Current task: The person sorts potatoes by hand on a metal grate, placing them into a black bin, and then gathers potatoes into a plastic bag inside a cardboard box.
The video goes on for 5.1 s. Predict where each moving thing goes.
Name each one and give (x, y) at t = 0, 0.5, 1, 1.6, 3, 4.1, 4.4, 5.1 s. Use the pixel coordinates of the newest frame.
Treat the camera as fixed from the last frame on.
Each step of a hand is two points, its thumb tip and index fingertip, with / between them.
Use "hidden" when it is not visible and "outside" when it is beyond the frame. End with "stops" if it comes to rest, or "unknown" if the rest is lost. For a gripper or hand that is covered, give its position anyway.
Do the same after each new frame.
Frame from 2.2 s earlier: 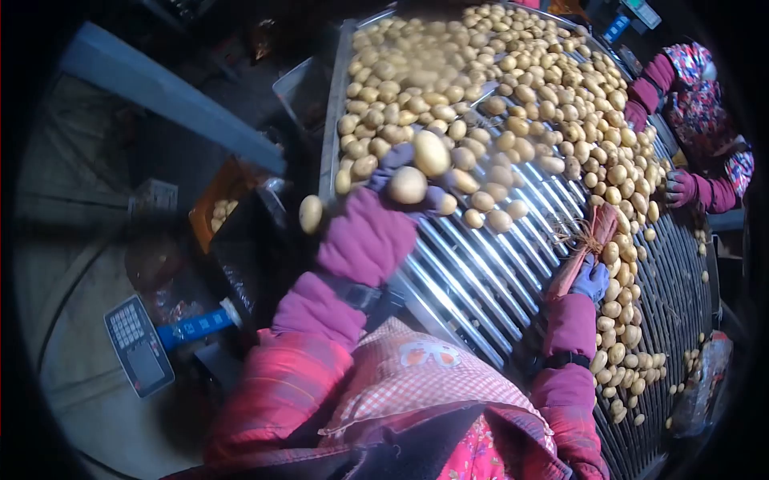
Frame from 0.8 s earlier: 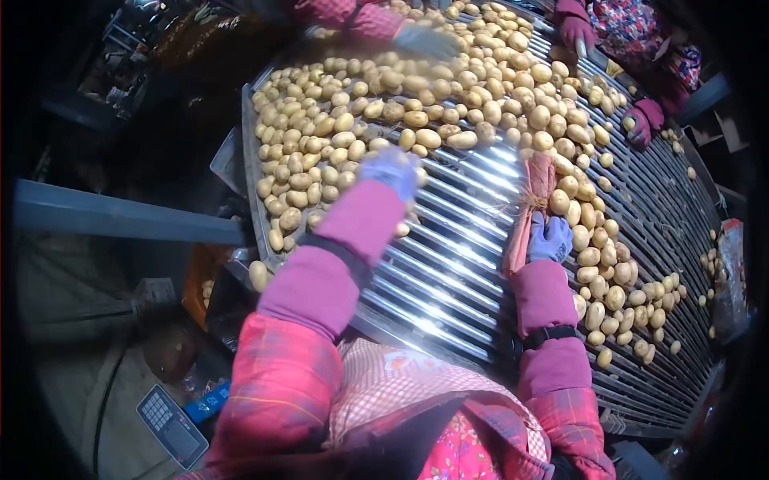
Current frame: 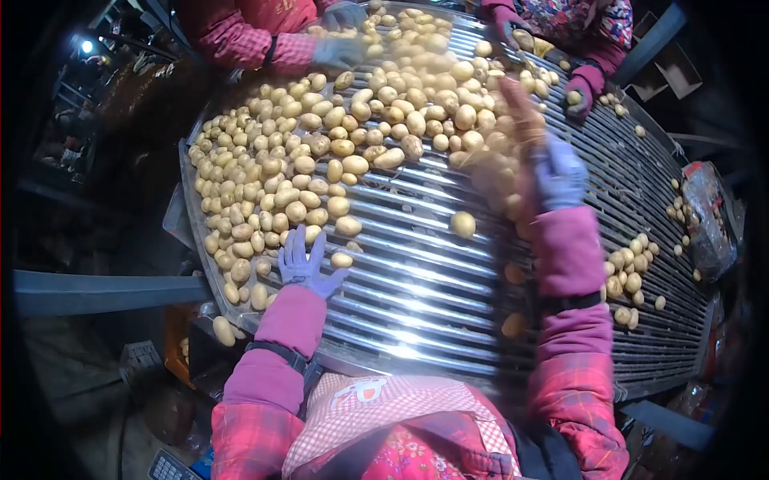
reddish bundle brush tied with twine: (529, 138) (534, 156) (615, 213) (518, 261) (550, 181) (537, 231) stops
left hand: (342, 273)/(320, 232) (342, 274)/(326, 233) (340, 274)/(319, 230) (341, 269)/(326, 230) (332, 262)/(320, 230) (394, 315)/(394, 276) (316, 302)/(300, 273) (382, 246)/(371, 224)
right hand: (537, 147)/(540, 142) (535, 173)/(542, 161) (613, 230)/(611, 216) (514, 287)/(516, 274) (555, 192)/(554, 175) (532, 245)/(550, 221) stops

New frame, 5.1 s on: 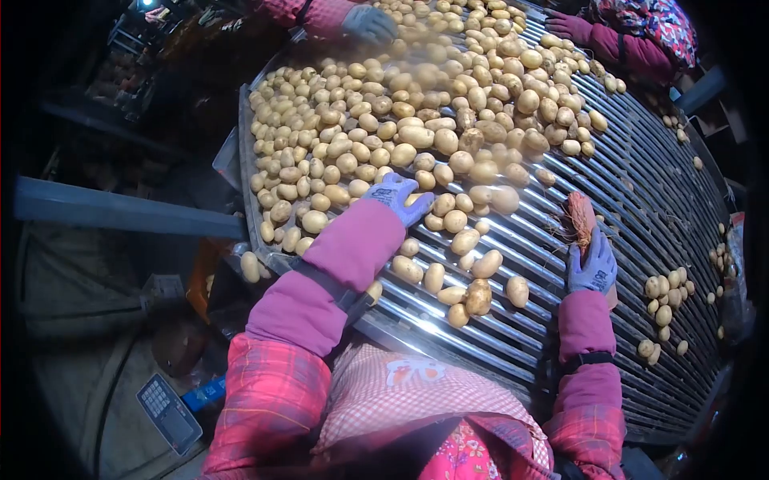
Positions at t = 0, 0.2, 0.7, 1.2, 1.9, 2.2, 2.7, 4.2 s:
reddish bundle brush tied with twine: (583, 230) (582, 231) (584, 234) (583, 233) (583, 230) (583, 230) (583, 230) (582, 213)
handful of blemished potatoes: hidden hidden hidden hidden hidden (471, 119) (447, 140) (331, 204)
left hand: (425, 210)/(419, 187) (444, 233)/(437, 209) (493, 146)/(484, 119) (474, 246)/(488, 219) (530, 211)/(519, 197) (471, 154)/(476, 133) (458, 145)/(458, 139) (297, 195)/(336, 176)
right hand: (576, 248)/(598, 227) (576, 247)/(598, 227) (577, 249)/(598, 229) (577, 249)/(599, 229) (575, 249)/(598, 227) (575, 250)/(598, 229) (576, 249)/(598, 230) (418, 123)/(428, 113)

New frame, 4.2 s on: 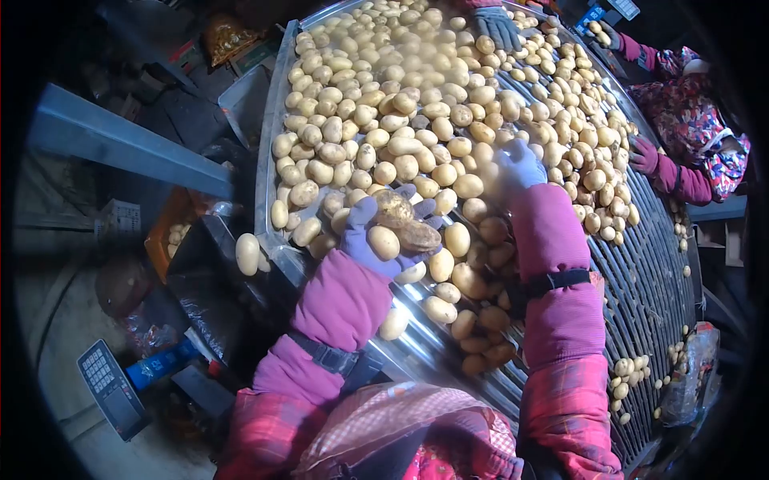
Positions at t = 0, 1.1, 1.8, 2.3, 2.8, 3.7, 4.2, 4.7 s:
handful of blemished potatoes: (399, 224) (394, 224) (341, 261) (187, 249) hidden hidden hidden hidden
small yellow potato: hidden hidden hidden (393, 324) (393, 324) (393, 324) (393, 324) (397, 305)
left hand: (359, 198)/(413, 190) (350, 191)/(407, 184) (298, 223)/(345, 206) (157, 240)/(174, 227) (290, 185)/(319, 176) (313, 273)/(323, 253) (370, 292)/(384, 272) (406, 296)/(421, 288)
right hand: (497, 156)/(506, 148) (450, 171)/(449, 160) (483, 225)/(483, 209) (517, 289)/(529, 265) (543, 352)/(561, 340) (462, 339)/(479, 312) (474, 254)/(483, 245) (538, 324)/(555, 303)

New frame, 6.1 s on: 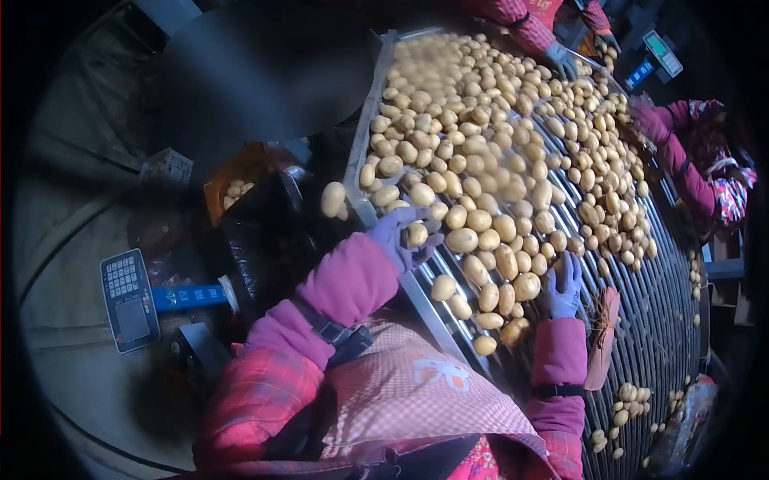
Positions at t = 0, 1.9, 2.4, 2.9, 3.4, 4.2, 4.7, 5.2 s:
small yellow potato: (416, 234) (328, 89) hidden hidden hidden hidden hidden hidden
pair of small yellow potatoes: hidden hidden hidden (417, 219) (436, 268) (264, 241) hidden hidden
handful of large yellow potatoes: hidden hidden hidden hidden hidden hidden (423, 247) (471, 228)
rough brown-patched potato: (514, 331) (514, 331) (514, 331) (514, 331) (514, 331) (514, 331) (514, 331) (506, 314)
left hand: (410, 212)/(426, 212) (332, 102)/(331, 101) (425, 217)/(435, 194) (416, 230)/(419, 200) (434, 287)/(436, 255) (246, 221)/(257, 221) (431, 252)/(441, 234) (473, 246)/(477, 216)
right hand: (551, 271)/(564, 250) (499, 278)/(500, 257) (523, 312)/(528, 296) (553, 326)/(560, 311) (549, 330)/(555, 317) (545, 304)/(550, 290) (555, 333)/(561, 321) (493, 329)/(521, 304)

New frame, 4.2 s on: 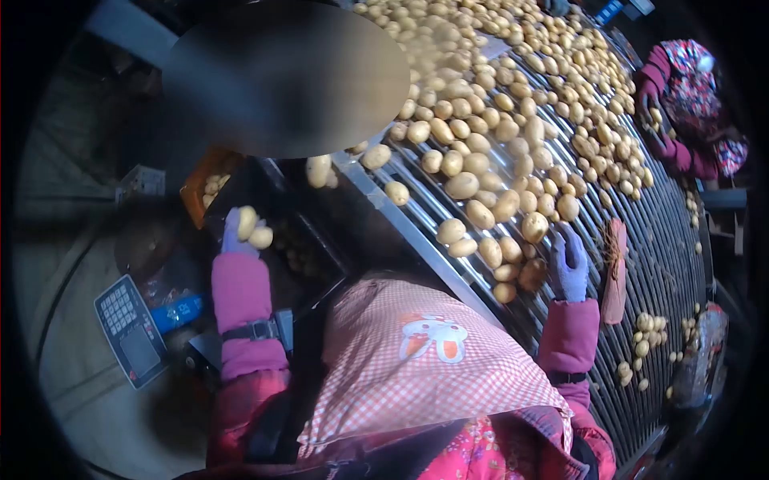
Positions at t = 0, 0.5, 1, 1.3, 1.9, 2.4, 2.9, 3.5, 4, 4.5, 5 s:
handful of large yellow potatoes: hidden (428, 199) (471, 173) (461, 202) (444, 206) (325, 227) hidden hidden hidden hidden hidden
rough brown-patched potato: (532, 274) (532, 274) (518, 257) (523, 225) (464, 212) (344, 233) hidden hidden hidden hidden hidden
left hand: (230, 213)/(242, 211) (438, 203)/(445, 183) (477, 191)/(474, 159) (460, 170)/(491, 184) (444, 163)/(476, 171) (326, 219)/(331, 197) (209, 189)/(218, 174) (505, 224)/(521, 195) (464, 186)/(463, 167) (437, 168)/(459, 178) (428, 158)/(458, 172)
right hand: (557, 242)/(560, 226) (571, 270)/(575, 257) (510, 274)/(534, 245) (521, 240)/(527, 212) (524, 216)/(539, 199) (409, 213)/(402, 179) (518, 225)/(518, 209) (569, 221)/(585, 206) (549, 203)/(558, 185) (527, 134)/(539, 115) (523, 146)/(528, 124)

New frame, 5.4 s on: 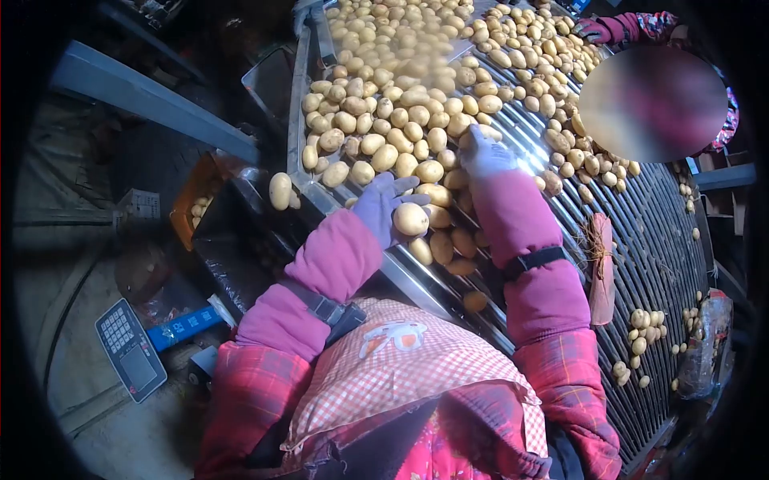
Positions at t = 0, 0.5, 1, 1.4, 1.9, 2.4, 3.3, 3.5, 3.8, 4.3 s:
round pale potato: (410, 220) (401, 219) (382, 207) (339, 221) (293, 271) (226, 320) (234, 317) (243, 316) (208, 286) hidden
long potato with dark mark: hidden (390, 185) (368, 175) (318, 187) (293, 237) (218, 291) (225, 295) (233, 294) (199, 269) hidden
long yellow potato: hidden hidden hidden hidden (341, 218) (224, 277) (242, 259) (246, 280) (206, 248) hidden
oval pale potato: hidden hidden hidden (425, 206) (368, 206) (240, 274) hidden hidden hidden hidden
left hand: (383, 172)/(415, 184) (365, 167)/(405, 170) (334, 169)/(375, 159) (294, 188)/(323, 171) (259, 232)/(304, 218) (202, 299)/(220, 272) (209, 305)/(220, 290) (235, 301)/(241, 293) (188, 275)/(193, 256) (185, 210)/(204, 193)
right hand: (462, 150)/(476, 125) (446, 207)/(444, 179) (419, 235)/(412, 201) (419, 214)/(418, 192) (350, 208)/(337, 198) (232, 262)/(234, 256) (243, 271)/(238, 258) (250, 293)/(251, 265) (242, 280)/(244, 254) (436, 232)/(431, 217)

